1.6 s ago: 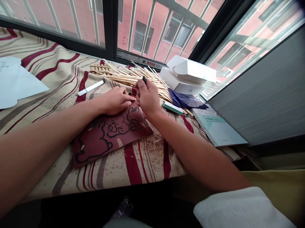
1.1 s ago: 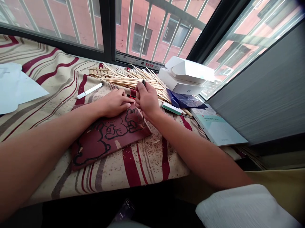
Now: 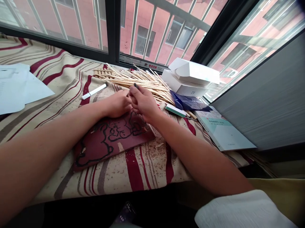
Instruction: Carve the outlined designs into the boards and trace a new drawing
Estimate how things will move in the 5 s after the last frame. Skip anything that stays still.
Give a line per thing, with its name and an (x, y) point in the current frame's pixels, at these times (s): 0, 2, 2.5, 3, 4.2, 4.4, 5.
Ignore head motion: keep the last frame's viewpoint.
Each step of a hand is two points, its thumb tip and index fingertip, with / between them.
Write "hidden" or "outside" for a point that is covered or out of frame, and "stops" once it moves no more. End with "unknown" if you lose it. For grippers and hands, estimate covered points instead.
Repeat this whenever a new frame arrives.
black-handled carving tool: (135, 88) (139, 88) (158, 107) (172, 121) stops
black-handled carving tool: hidden hidden hidden (197, 119) (242, 107) (196, 98) (159, 123)
left hand: (133, 107)/(132, 109) (133, 104)/(131, 107) (133, 104)/(136, 103) stops
right hand: (129, 87)/(132, 94) (132, 84)/(133, 90) (192, 66)/(180, 83) (187, 117)/(181, 114) (258, 103)/(254, 101) (220, 67)/(199, 107) (187, 98)/(182, 125)

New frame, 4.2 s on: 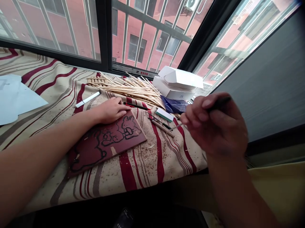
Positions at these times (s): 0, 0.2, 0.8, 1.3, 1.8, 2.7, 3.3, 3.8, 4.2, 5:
black-handled carving tool: (203, 112) (172, 106) (147, 127) (141, 142) (153, 124) (158, 150) (148, 142) stops
right hand: (210, 110)/(210, 108) (184, 85)/(176, 112) (166, 106)/(167, 128) (141, 175)/(158, 175) (172, 109)/(169, 123) (162, 156)/(152, 144) (161, 158)/(149, 143) stops

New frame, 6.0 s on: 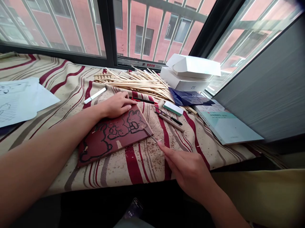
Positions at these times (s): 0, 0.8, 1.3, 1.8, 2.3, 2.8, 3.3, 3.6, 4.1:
black-handled carving tool: (157, 142) (157, 142) (155, 140) (152, 139) (151, 138) (153, 135) (155, 139) (153, 135) (153, 137)

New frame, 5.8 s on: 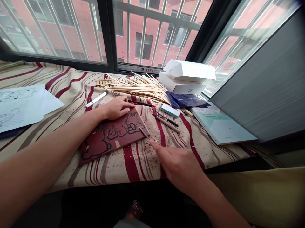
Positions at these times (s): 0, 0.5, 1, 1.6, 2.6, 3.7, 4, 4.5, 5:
black-handled carving tool: (150, 139) (159, 117) (163, 126) stops
white and green sanding block: (170, 111) (170, 111) (169, 109) (119, 133) (145, 121) (151, 117) (150, 115) (117, 133) (163, 102)
left hand: (129, 109)/(135, 106) (129, 108)/(134, 105) (128, 106)/(131, 103) (126, 103)/(128, 102) stops
right hand: (163, 152)/(150, 139) (165, 125)/(159, 117) (169, 111)/(167, 107) (129, 137)/(123, 126) (156, 122)/(143, 119) (157, 123)/(146, 121) (158, 122)/(146, 120) (128, 132)/(120, 126) (164, 107)/(160, 100)

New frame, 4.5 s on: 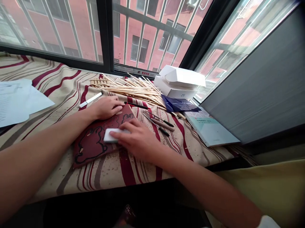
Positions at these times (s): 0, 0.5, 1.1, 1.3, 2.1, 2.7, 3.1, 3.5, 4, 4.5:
black-handled carving tool: (164, 121) (164, 121) (164, 118) (169, 110) (145, 141) (150, 141) (147, 141) (150, 143) (146, 147) (148, 148)
white and green sanding block: (115, 136) (160, 106) (165, 113) stops
right hand: (124, 135)/(116, 128) (160, 111)/(156, 104) (166, 120)/(164, 119) (171, 110)/(166, 111) (162, 154)/(151, 142) (159, 151)/(152, 141) (160, 152)/(150, 144) (161, 152)/(150, 144) (154, 158)/(146, 147) (155, 155)/(148, 147)

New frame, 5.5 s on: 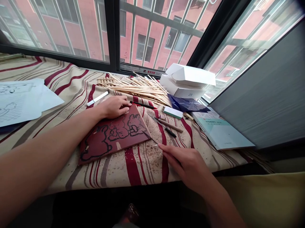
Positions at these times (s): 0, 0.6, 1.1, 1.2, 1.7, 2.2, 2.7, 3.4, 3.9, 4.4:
black-handled carving tool: (159, 144) (161, 146) (173, 127) (176, 120) (170, 125) stops
black-handled carving tool: (167, 129) (167, 129) (167, 129) (167, 129) (168, 129) (166, 148) (156, 146) (153, 141) stops
right hand: (165, 152)/(156, 146) (166, 154)/(157, 147) (172, 132)/(167, 124) (176, 125)/(173, 118) (168, 132)/(165, 127) (168, 151)/(161, 143) (165, 153)/(154, 143) (164, 153)/(153, 144) (164, 153)/(154, 143) (165, 155)/(154, 144)

